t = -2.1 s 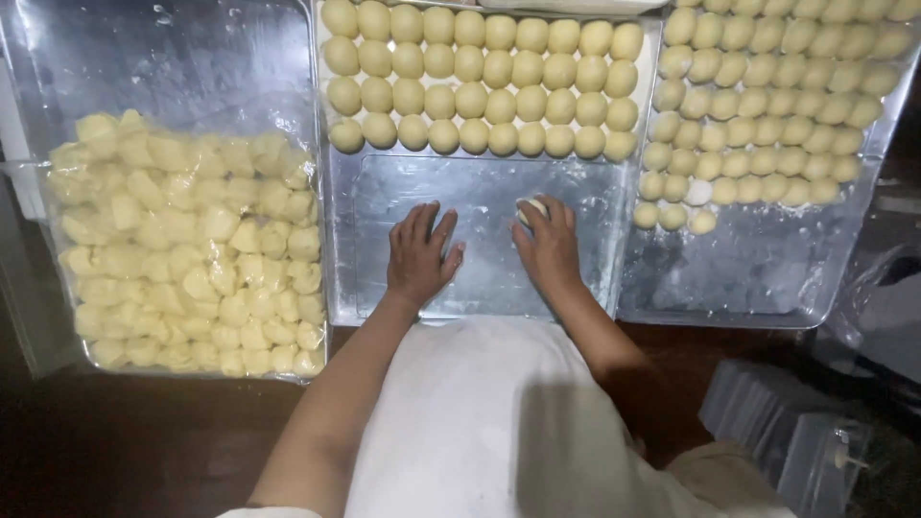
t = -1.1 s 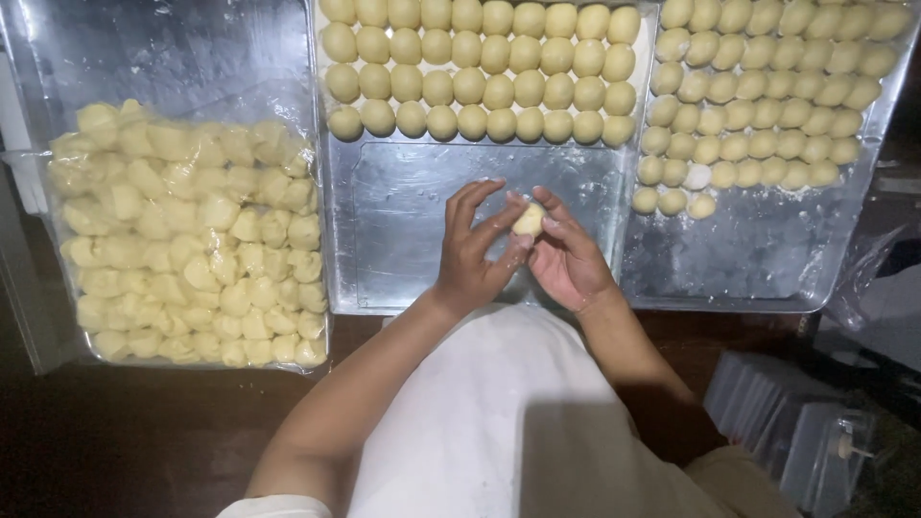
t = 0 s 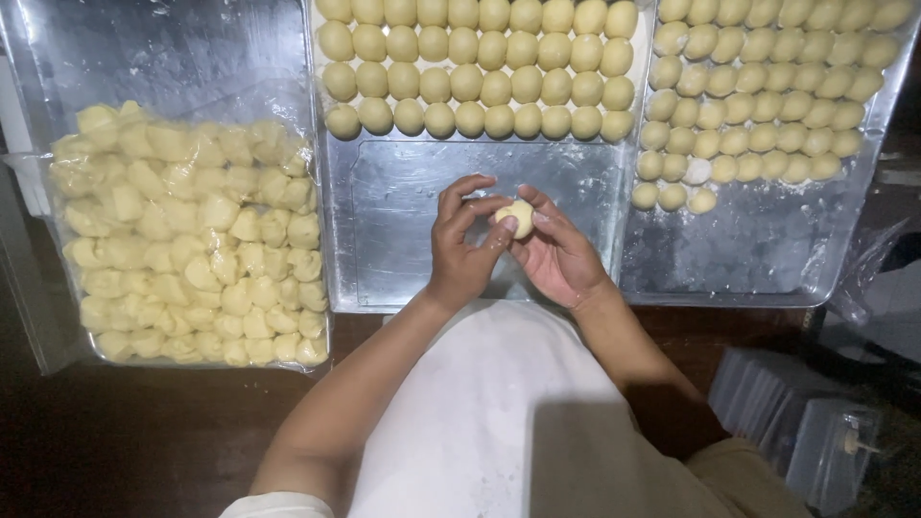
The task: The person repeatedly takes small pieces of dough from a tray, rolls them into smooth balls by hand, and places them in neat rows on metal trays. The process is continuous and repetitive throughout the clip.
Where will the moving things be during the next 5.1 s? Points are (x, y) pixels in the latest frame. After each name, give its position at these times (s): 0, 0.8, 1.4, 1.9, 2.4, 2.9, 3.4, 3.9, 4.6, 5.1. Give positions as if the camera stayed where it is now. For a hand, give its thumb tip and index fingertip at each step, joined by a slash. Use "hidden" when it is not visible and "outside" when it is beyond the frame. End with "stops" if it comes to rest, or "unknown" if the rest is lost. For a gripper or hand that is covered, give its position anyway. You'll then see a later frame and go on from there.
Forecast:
small yellow dough ball: (515, 219) (521, 207) outside outside outside (757, 197) (730, 205) stops
left hand: (513, 218)/(509, 205) (513, 234)/(504, 195) (446, 208)/(427, 181) (435, 192)/(418, 172) (448, 201)/(430, 176) (455, 215)/(438, 188) (454, 219)/(439, 194) (453, 220)/(436, 195) (399, 213)/(390, 195) (64, 100)/(53, 79)
right hand: (534, 218)/(522, 193) (535, 205)/(527, 181) outside outside outside (745, 199)/(769, 187) (697, 213)/(716, 198) (727, 220)/(747, 199) (747, 252)/(771, 219) (286, 129)/(267, 114)

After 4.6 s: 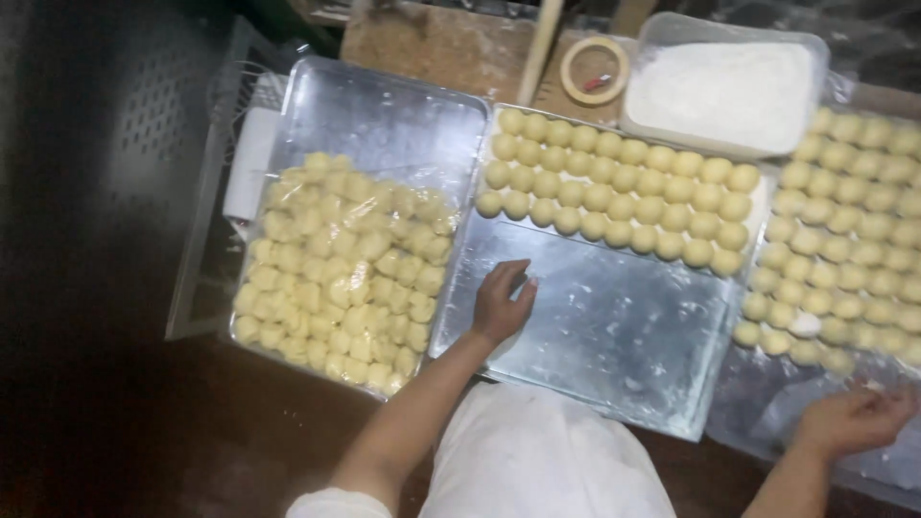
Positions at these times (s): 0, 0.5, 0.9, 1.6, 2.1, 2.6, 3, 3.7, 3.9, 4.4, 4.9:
small yellow dough ball: hidden hidden (329, 157) (322, 149) (306, 122) (270, 101) (406, 144) (672, 322) (665, 320) (648, 316) (644, 334)
small yellow dough ball: hidden hidden (307, 154) (299, 134) (273, 100) (239, 96) (297, 148) (577, 290) (573, 288) (564, 284) hidden
left hand: (533, 281)/(528, 265) (313, 143)/(312, 129) (289, 159)/(303, 138) (299, 135)/(298, 130) (278, 104)/(267, 88) (241, 98)/(242, 76) (294, 155)/(300, 125) (585, 320)/(578, 265) (592, 283)/(591, 252) (570, 285)/(572, 254) (548, 310)/(559, 288)
right hand: (866, 409)/(895, 380) (477, 196)/(467, 183) (345, 150)/(339, 142) (316, 162)/(325, 150) (304, 123)/(308, 114) (270, 97)/(267, 89) (407, 153)/(397, 138) (650, 338)/(679, 308) (634, 310)/(648, 287) (636, 316)/(653, 289) (644, 338)/(647, 311)

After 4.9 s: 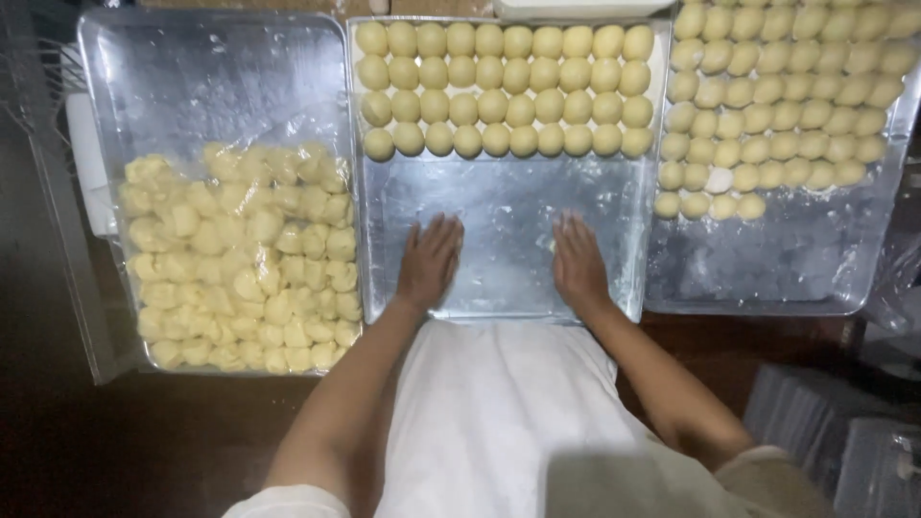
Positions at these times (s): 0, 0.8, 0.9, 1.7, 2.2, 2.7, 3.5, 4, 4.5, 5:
small yellow dough ball: (557, 246) (565, 225) (566, 226) (569, 239) (540, 238) hidden hidden hidden hidden (551, 232)
left hand: (457, 252)/(463, 225) (450, 230)/(453, 208) (455, 256)/(461, 233) (438, 244)/(443, 225) (461, 251)/(465, 234) (484, 226)/(490, 213) (477, 218)/(477, 211) (448, 230)/(442, 231) (495, 244)/(490, 244) (462, 221)/(457, 224)
right hand: (558, 251)/(554, 223) (565, 225)/(571, 200) (554, 253)/(543, 231) (564, 240)/(563, 225) (537, 245)/(534, 226) (516, 225)/(515, 213) (522, 216)/(527, 215) (555, 232)/(560, 233) (513, 236)/(518, 235) (544, 251)/(575, 220)

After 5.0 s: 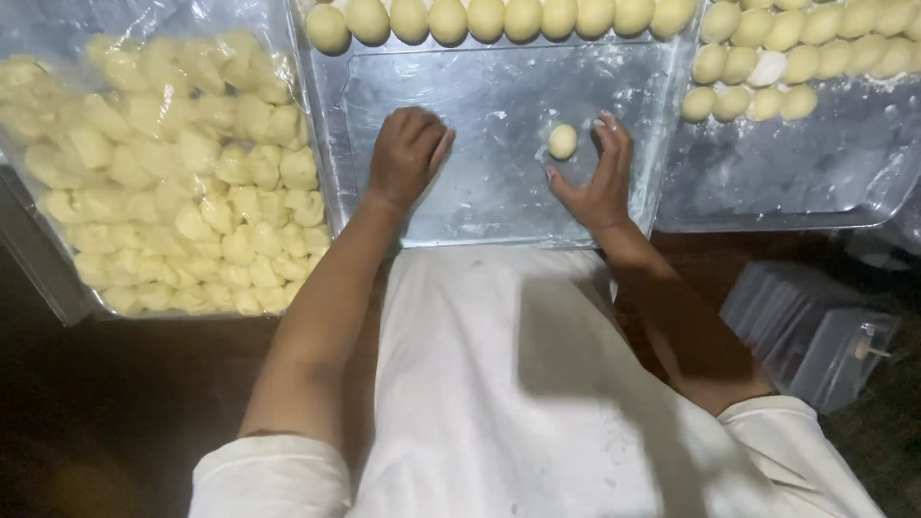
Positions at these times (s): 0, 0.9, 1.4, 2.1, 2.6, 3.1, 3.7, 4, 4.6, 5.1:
small yellow dough ball: (563, 141) hidden hidden (533, 155) (547, 155) (532, 202) (525, 194) (514, 188) (496, 218) (485, 216)
left hand: (451, 130)/(444, 135) (415, 140)/(402, 108) (423, 139)/(405, 108) (416, 145)/(400, 110) (437, 160)/(410, 116) (539, 203)/(535, 196) (536, 226)/(519, 161) (523, 210)/(519, 175) (503, 213)/(512, 183) (475, 199)/(496, 184)
right hand: (552, 166)/(595, 125) (524, 154)/(525, 153) (527, 116)/(532, 115) (521, 155)/(519, 133) (557, 159)/(550, 134) (546, 182)/(521, 159) (551, 181)/(521, 160) (516, 213)/(535, 165) (508, 238)/(503, 213) (504, 226)/(495, 211)

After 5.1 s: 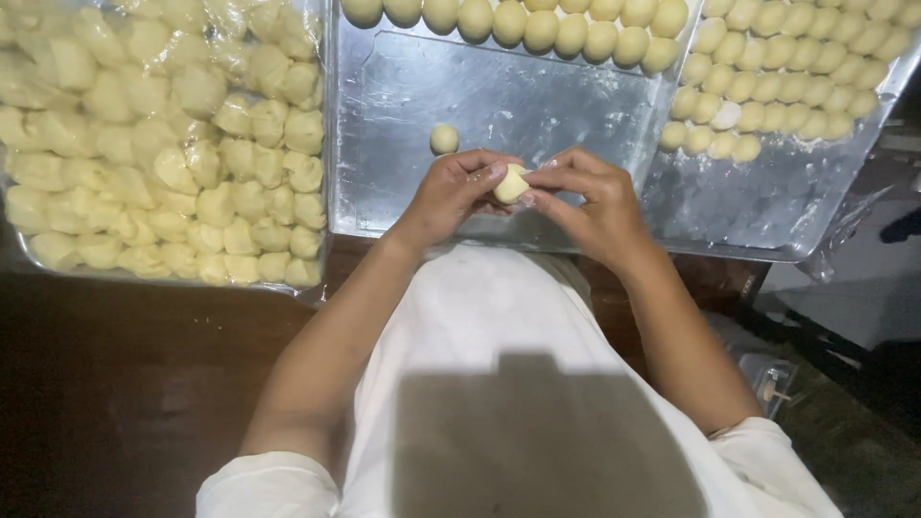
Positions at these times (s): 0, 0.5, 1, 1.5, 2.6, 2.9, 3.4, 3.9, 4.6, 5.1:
small yellow dough ball: (511, 183) (532, 167) (539, 149) (556, 111) outside outside outside (815, 70) (773, 152) (771, 150)
left hand: (505, 165)/(520, 159) (526, 144)/(544, 162) (539, 138)/(548, 136) (581, 115)/(565, 84) outside outside (898, 5)/outside (802, 181)/(843, 152) (752, 174)/(779, 149) (508, 150)/(501, 100)
right hand: (531, 191)/(526, 175) (562, 178)/(559, 164) (579, 155)/(576, 142) (594, 116)/(611, 88) (767, 160)/(782, 144) (782, 154)/(801, 146) (797, 205)/(815, 201) (776, 181)/(800, 168) (791, 163)/(813, 138) (788, 154)/(811, 127)

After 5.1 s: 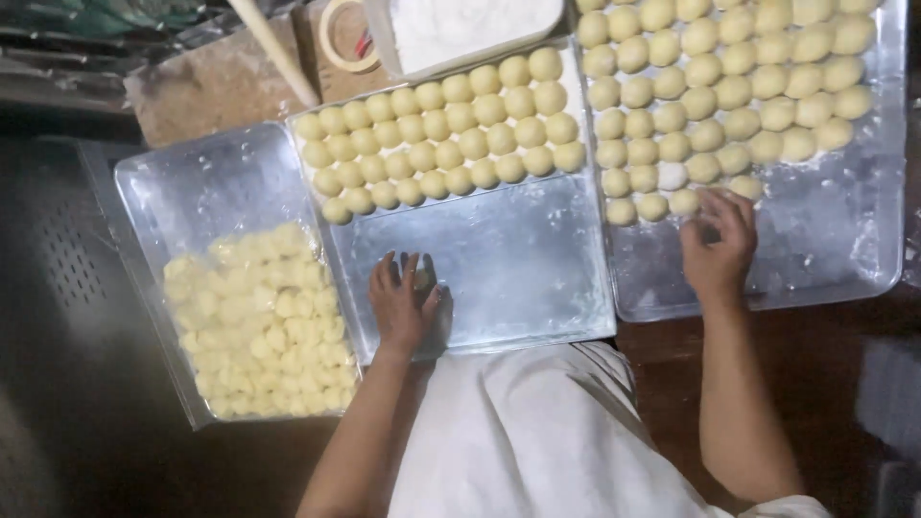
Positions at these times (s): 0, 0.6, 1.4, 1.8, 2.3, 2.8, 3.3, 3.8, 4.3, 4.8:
small yellow dough ball: (422, 278) (426, 285) (417, 306) (414, 303) (417, 295) (418, 275) (439, 274) (470, 248) outside outside
left hand: (438, 287)/(416, 257) (400, 283)/(427, 286) (396, 296)/(419, 295) (393, 297)/(415, 297) (390, 305)/(411, 285) (396, 308)/(381, 280) (426, 307)/(414, 270) (458, 291)/(423, 229) (427, 262)/(411, 245) (423, 254)/(414, 237)
right hand: (695, 219)/(698, 192) (423, 316)/(408, 293) (396, 331)/(388, 314) (390, 332)/(383, 317) (397, 317)/(392, 309) (412, 283)/(447, 244) (428, 281)/(452, 251) (454, 259)/(462, 232) (419, 4)/outside outside

